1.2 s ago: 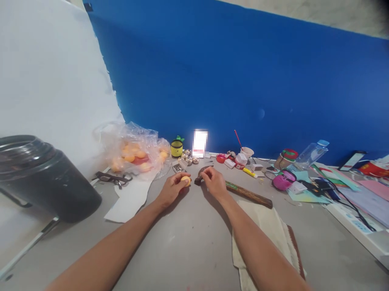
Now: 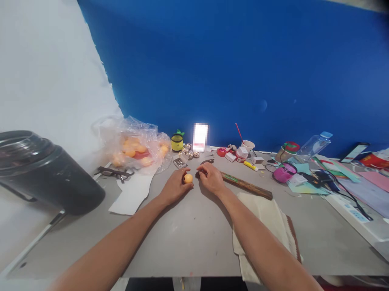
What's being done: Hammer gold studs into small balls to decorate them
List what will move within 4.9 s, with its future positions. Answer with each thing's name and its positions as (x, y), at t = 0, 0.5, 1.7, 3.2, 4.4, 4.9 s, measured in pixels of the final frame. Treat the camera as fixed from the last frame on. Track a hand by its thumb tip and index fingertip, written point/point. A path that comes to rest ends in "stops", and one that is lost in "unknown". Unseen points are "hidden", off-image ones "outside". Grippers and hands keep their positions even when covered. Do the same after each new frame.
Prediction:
small orange ball with studs: (188, 178) (189, 176) (188, 173) (190, 176) (203, 163) (202, 163)
small open box of gold studs: (179, 162) (179, 162) (179, 162) (180, 164) (193, 182) (193, 182)
left hand: (192, 184)/(191, 172) (191, 181)/(192, 174) (191, 177)/(190, 169) (178, 175)/(184, 167) (191, 159)/(193, 156) (194, 159)/(195, 160)
right hand: (200, 173)/(196, 172) (191, 177)/(189, 176) (195, 178)/(188, 170) (189, 178)/(191, 176) (202, 165)/(203, 162) (202, 165)/(202, 163)

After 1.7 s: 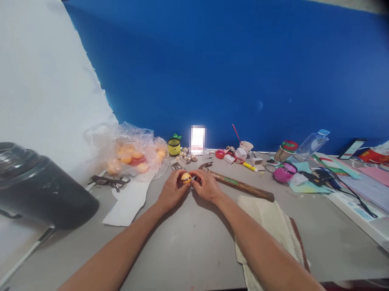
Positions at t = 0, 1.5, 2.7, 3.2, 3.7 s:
small orange ball with studs: (186, 179) (189, 181) (201, 167) stops
small open box of gold studs: (176, 167) (177, 170) (192, 187) stops
left hand: (189, 182)/(188, 174) (176, 180)/(182, 173) (189, 163)/(191, 161) (193, 163)/(194, 165) (197, 165)/(200, 161)
right hand: (194, 183)/(187, 176) (188, 183)/(189, 182) (200, 169)/(201, 166) stops

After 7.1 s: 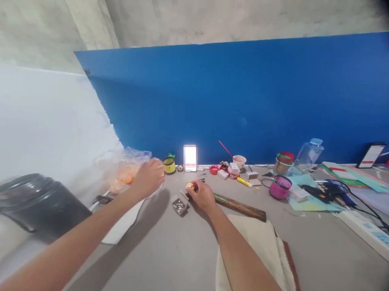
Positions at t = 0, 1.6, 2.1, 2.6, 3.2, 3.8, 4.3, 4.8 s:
small orange ball with studs: (189, 187) (189, 185) (189, 185) (191, 184) (190, 184) (180, 196) (164, 189) hidden
small open box of gold studs: (179, 205) (179, 205) (179, 205) (179, 205) (173, 183) (167, 186) stops
right hand: (189, 189)/(190, 186) (189, 187)/(190, 185) (189, 187)/(190, 185) (191, 181)/(191, 183) (189, 184)/(191, 183) (181, 191)/(184, 193) (189, 187)/(190, 193) (188, 189)/(190, 195)

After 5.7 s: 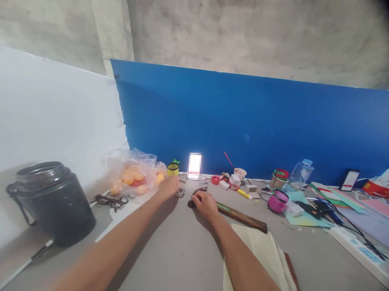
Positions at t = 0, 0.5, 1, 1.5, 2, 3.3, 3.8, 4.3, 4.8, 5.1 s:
left hand: (174, 186)/(177, 186) (183, 197)/(183, 201) (186, 200)/(183, 206) (185, 203)/(186, 198) (185, 198)/(186, 194) (188, 203)/(190, 195) (188, 203)/(188, 195) (190, 206)/(189, 198) stops
right hand: (193, 196)/(193, 202) (189, 194)/(189, 195) (183, 200)/(183, 201) (190, 195)/(193, 197) (199, 187)/(201, 189) (191, 195)/(193, 196) (188, 199)/(189, 200) (187, 202)/(190, 202) stops

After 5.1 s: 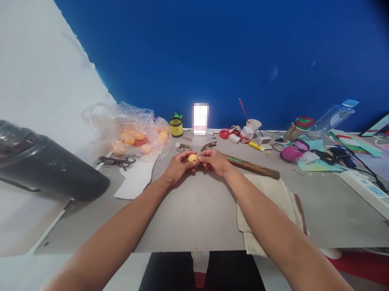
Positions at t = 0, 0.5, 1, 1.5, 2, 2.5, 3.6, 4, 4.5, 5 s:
small orange ball with studs: (193, 159) (193, 159) (192, 159) (193, 158) (190, 158) (188, 155) (188, 155) (187, 158) (188, 156) (183, 152)
claw hammer with wooden handle: (238, 162) (238, 162) (238, 162) (238, 162) (237, 164) (233, 147) (228, 145) (227, 150) (231, 144) (238, 158)
left hand: (199, 163)/(196, 155) (199, 162)/(197, 154) (200, 163)/(195, 154) (198, 161)/(196, 153) (195, 157)/(195, 153) (191, 162)/(191, 151) (195, 160)/(193, 157) (195, 160)/(193, 159) (195, 159)/(193, 158) (186, 152)/(184, 149)
right hand: (195, 159)/(198, 159) (195, 159)/(197, 159) (193, 159)/(197, 160) (196, 156)/(198, 157) (212, 157)/(216, 154) (210, 142)/(213, 137) (207, 142)/(206, 136) (206, 142)/(204, 138) (207, 141)/(206, 135) (214, 150)/(211, 142)

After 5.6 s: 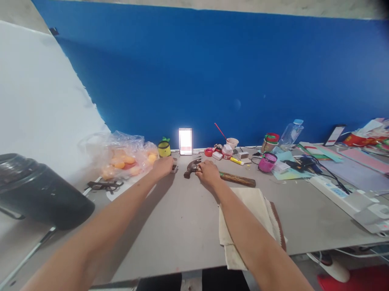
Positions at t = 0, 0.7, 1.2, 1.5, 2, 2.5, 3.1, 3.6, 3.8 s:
left hand: (177, 163)/(170, 163) (170, 166)/(171, 166) (179, 180)/(178, 178) (177, 183)/(177, 181) (173, 180)/(173, 175) (173, 177)/(172, 171) (177, 178)/(176, 178) (177, 180)/(178, 182) (176, 180)/(179, 181)
right hand: (196, 172)/(199, 168) (196, 172)/(198, 169) (180, 173)/(179, 176) (177, 183)/(177, 184) (179, 173)/(183, 173) (178, 170)/(184, 172) (176, 174)/(182, 176) (174, 177)/(178, 179) (174, 177)/(179, 179)

